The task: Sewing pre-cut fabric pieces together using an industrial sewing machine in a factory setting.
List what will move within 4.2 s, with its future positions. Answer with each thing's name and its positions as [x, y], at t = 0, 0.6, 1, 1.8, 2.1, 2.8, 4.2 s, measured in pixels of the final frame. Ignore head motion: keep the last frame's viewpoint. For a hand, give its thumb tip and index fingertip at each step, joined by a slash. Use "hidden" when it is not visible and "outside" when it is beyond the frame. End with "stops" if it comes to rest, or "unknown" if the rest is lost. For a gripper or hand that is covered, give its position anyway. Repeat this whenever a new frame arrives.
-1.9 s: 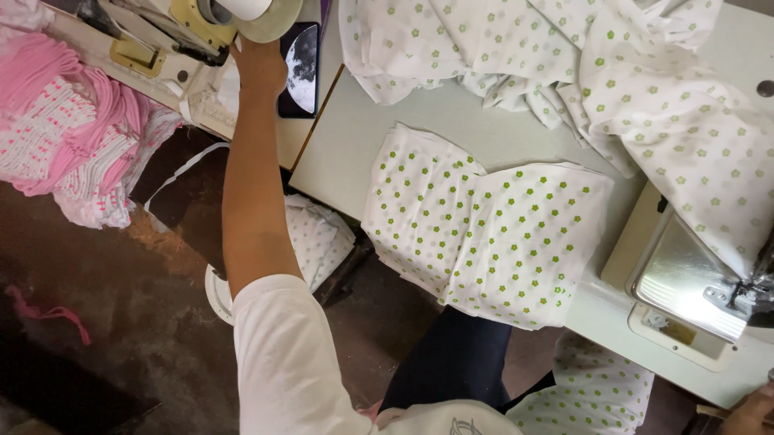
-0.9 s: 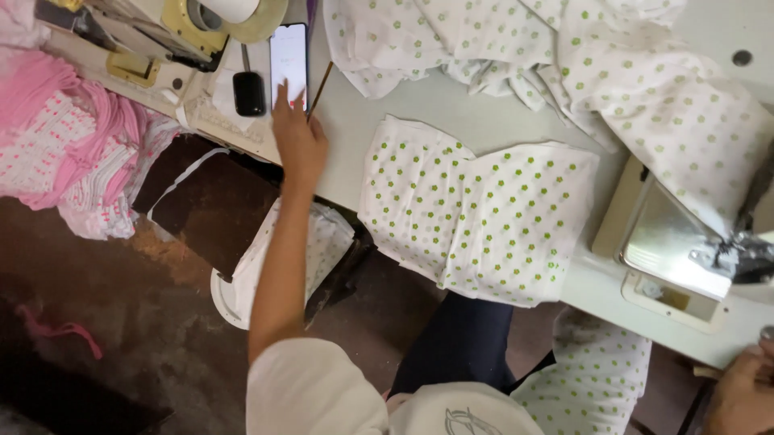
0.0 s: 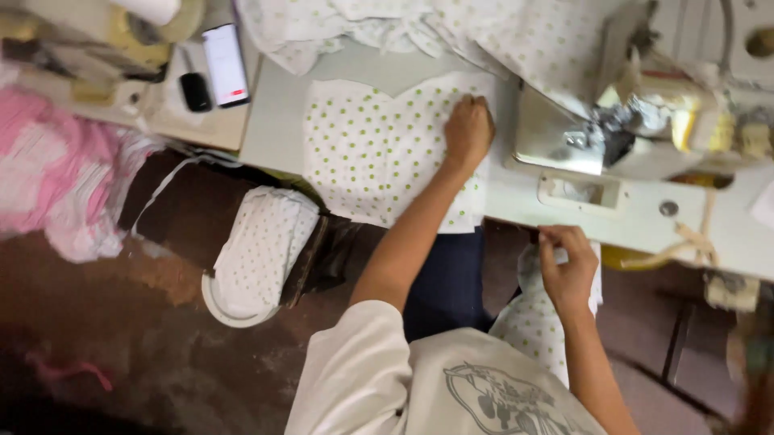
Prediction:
white fabric piece with green flowers: [397, 151] [406, 167] [407, 157] [473, 176] [473, 176] [473, 176] [483, 195]
white fabric piece with green flowers: [538, 314] [538, 314] [538, 314] [538, 314] [553, 308] [562, 296] [513, 192]
left hand: [484, 111]/[482, 107] [475, 114]/[473, 112] [487, 99]/[490, 102] [560, 255]/[563, 246] [504, 331]/[504, 332] [587, 276]/[568, 287] [573, 143]/[571, 145]
right hand: [544, 232]/[540, 228] [469, 198]/[492, 174] [464, 222]/[468, 232] [597, 293]/[595, 283] [592, 342]/[593, 334] [602, 342]/[603, 338] [557, 221]/[558, 220]

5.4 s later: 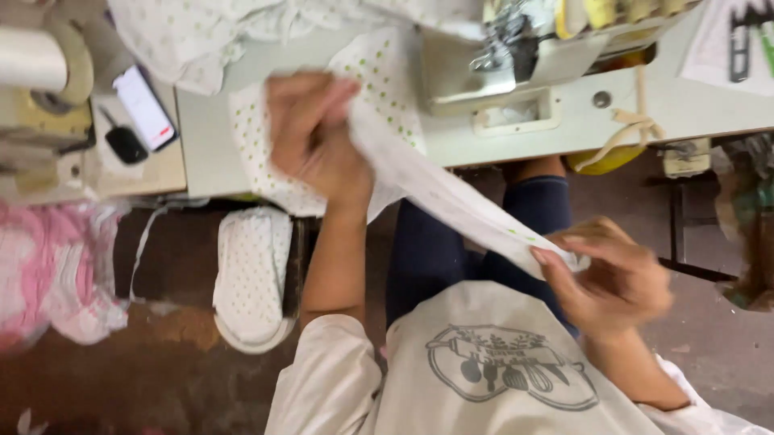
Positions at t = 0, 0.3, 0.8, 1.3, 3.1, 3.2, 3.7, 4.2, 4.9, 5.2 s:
white fabric piece with green flowers: [429, 187] [443, 146] [464, 158] [448, 128] [405, 18] hidden hidden hidden hidden hidden
white fabric piece with green flowers: [441, 193] [459, 139] [488, 144] [460, 114] [406, 16] hidden hidden hidden hidden hidden
bundle of green-flowered fabric pieces: [252, 275] [252, 275] [252, 275] [252, 275] [252, 275] [252, 275] [255, 277] [180, 269] [515, 225] [534, 229]
left hand: [349, 84]/[359, 83] [469, 67]/[473, 58] [508, 99]/[504, 75] [437, 144]/[410, 118] [354, 33]/[338, 14] [326, 99]/[306, 82] [277, 293]/[254, 273] [174, 308]/[168, 284] [516, 243]/[469, 194] [524, 211]/[498, 176]
right hand: [534, 241]/[567, 236] [517, 166]/[535, 140] [525, 138]/[523, 137] [490, 121]/[487, 126] [517, 192]/[515, 205] [515, 197]/[518, 209] [548, 226]/[552, 237] [438, 264]/[435, 269] [518, 230]/[510, 193] [520, 240]/[518, 226]

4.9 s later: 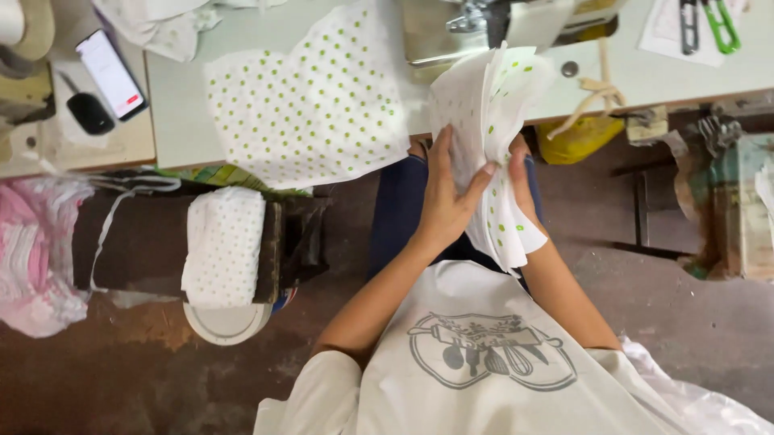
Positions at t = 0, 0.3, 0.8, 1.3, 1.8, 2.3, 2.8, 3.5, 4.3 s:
bundle of green-flowered fabric pieces: [490, 151] [509, 161] [543, 203] [514, 208] [505, 213] [512, 207] [524, 201] [523, 205] [516, 201]
left hand: [490, 172]/[445, 127] [498, 139]/[474, 114] [442, 201]/[439, 200] [462, 240]/[459, 225] [463, 177]/[466, 177] [491, 152]/[494, 152] [472, 216]/[478, 218] [485, 193]/[488, 193] [469, 169]/[472, 158]
right hand: [492, 144]/[485, 118] [494, 162]/[492, 162] [624, 175]/[582, 188] [577, 173]/[587, 170] [528, 192]/[542, 179] [536, 194]/[552, 166] [563, 230]/[567, 229] [547, 186]/[582, 164] [506, 268]/[517, 254]

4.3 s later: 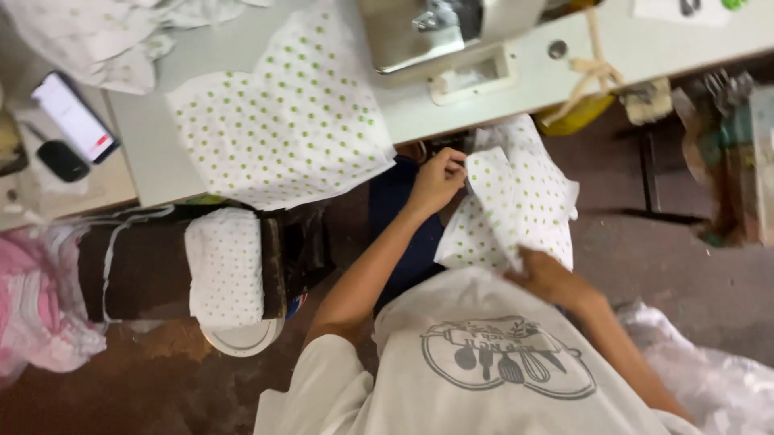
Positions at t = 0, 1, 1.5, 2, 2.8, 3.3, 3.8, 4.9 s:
white fabric piece with green flowers: [284, 121] [285, 118] [356, 133] [371, 116] [399, 83] [399, 83] [399, 83] [354, 198]
white fabric piece with green flowers: hidden [504, 200] [504, 200] [504, 200] [518, 194] [540, 196] [396, 177] [354, 218]
left hand: [461, 169]/[463, 156] [258, 77]/[262, 71] outside unknown
right hand: [510, 273]/[521, 254] [344, 140]/[342, 98] [435, 154]/[438, 165] [513, 157]/[504, 150] [566, 188]/[564, 182] [557, 206]/[542, 173] [444, 209]/[444, 207] [493, 212]/[489, 203]

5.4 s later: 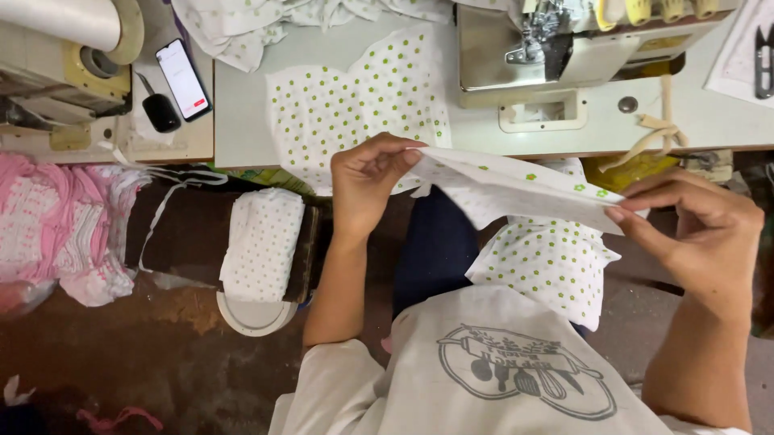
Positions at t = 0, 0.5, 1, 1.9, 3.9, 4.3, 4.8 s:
white fabric piece with green flowers: [508, 184] [489, 142] [489, 108] [486, 86] hidden hidden hidden
white fabric piece with green flowers: [508, 197] [518, 125] [514, 89] [504, 66] hidden hidden hidden
white fabric piece with green flowers: [357, 109] [357, 109] [357, 109] [357, 109] [357, 109] [356, 108] [405, 104]
left hand: [418, 155]/[419, 145] outside [539, 85]/[548, 72] [480, 17]/outside unknown
right hand: [608, 209]/[623, 203] [559, 166]/[572, 153] [532, 125]/[532, 128] [516, 113]/[517, 125] [534, 167]/[530, 189] [415, 143]/[425, 111] [469, 162]/[467, 170]

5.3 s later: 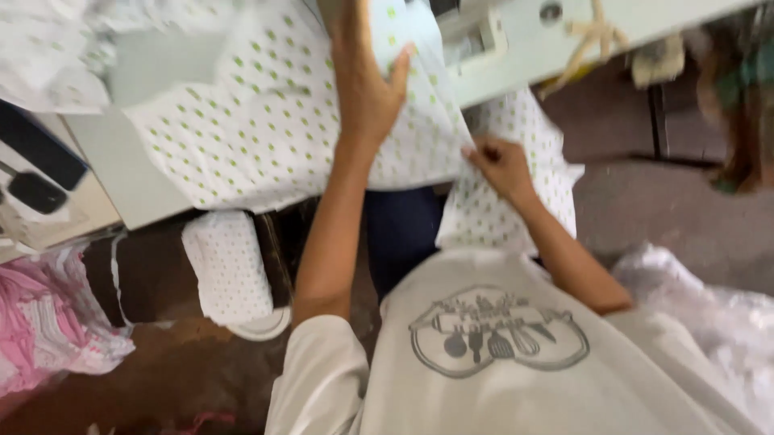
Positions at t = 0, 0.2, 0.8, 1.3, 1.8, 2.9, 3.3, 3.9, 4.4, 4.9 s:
white fabric piece with green flowers: [351, 109] [348, 134] [348, 134] [348, 134] [348, 134] [344, 148] [396, 197] [392, 134] [395, 95] [376, 62]
white fabric piece with green flowers: [508, 193] [508, 193] [514, 191] [519, 192] [590, 186] [359, 159] [392, 253] [395, 134] [407, 73] [384, 40]
left hand: [407, 50]/outside [437, 166]/[442, 160] [449, 243]/[451, 245] [506, 163]/[499, 159] [414, 195]/[411, 194] [314, 115]/[317, 103] [262, 193]/[252, 186] outside [434, 36]/outside outside
right hand: [472, 151]/[470, 151] [557, 161]/[545, 152] [536, 205]/[533, 198] [544, 214]/[545, 209] [563, 267]/[553, 257] [451, 169]/[453, 161] [499, 187]/[505, 182] [475, 159]/[489, 133] [456, 65]/[456, 62] [429, 75]/[435, 71]

